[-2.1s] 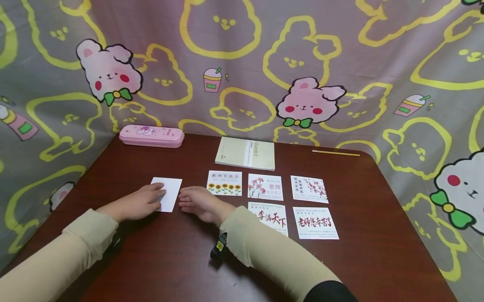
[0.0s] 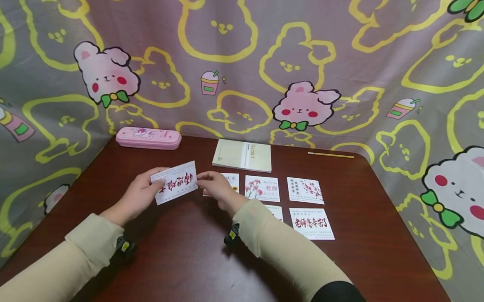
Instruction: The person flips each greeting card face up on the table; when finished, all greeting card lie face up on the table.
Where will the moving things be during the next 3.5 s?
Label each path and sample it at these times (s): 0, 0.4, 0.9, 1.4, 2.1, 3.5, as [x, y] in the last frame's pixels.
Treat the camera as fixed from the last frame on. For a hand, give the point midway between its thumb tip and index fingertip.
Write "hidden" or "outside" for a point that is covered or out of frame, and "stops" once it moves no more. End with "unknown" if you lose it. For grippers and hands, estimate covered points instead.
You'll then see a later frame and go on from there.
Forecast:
white greeting card with red calligraphy: [175, 183] [176, 207] [185, 200] [192, 186] [206, 207] [215, 216]
left hand: [167, 175] [175, 178] [177, 185] [175, 183] [186, 202] [197, 209]
right hand: [194, 181] [193, 193] [195, 191] [210, 183] [225, 203] [236, 206]

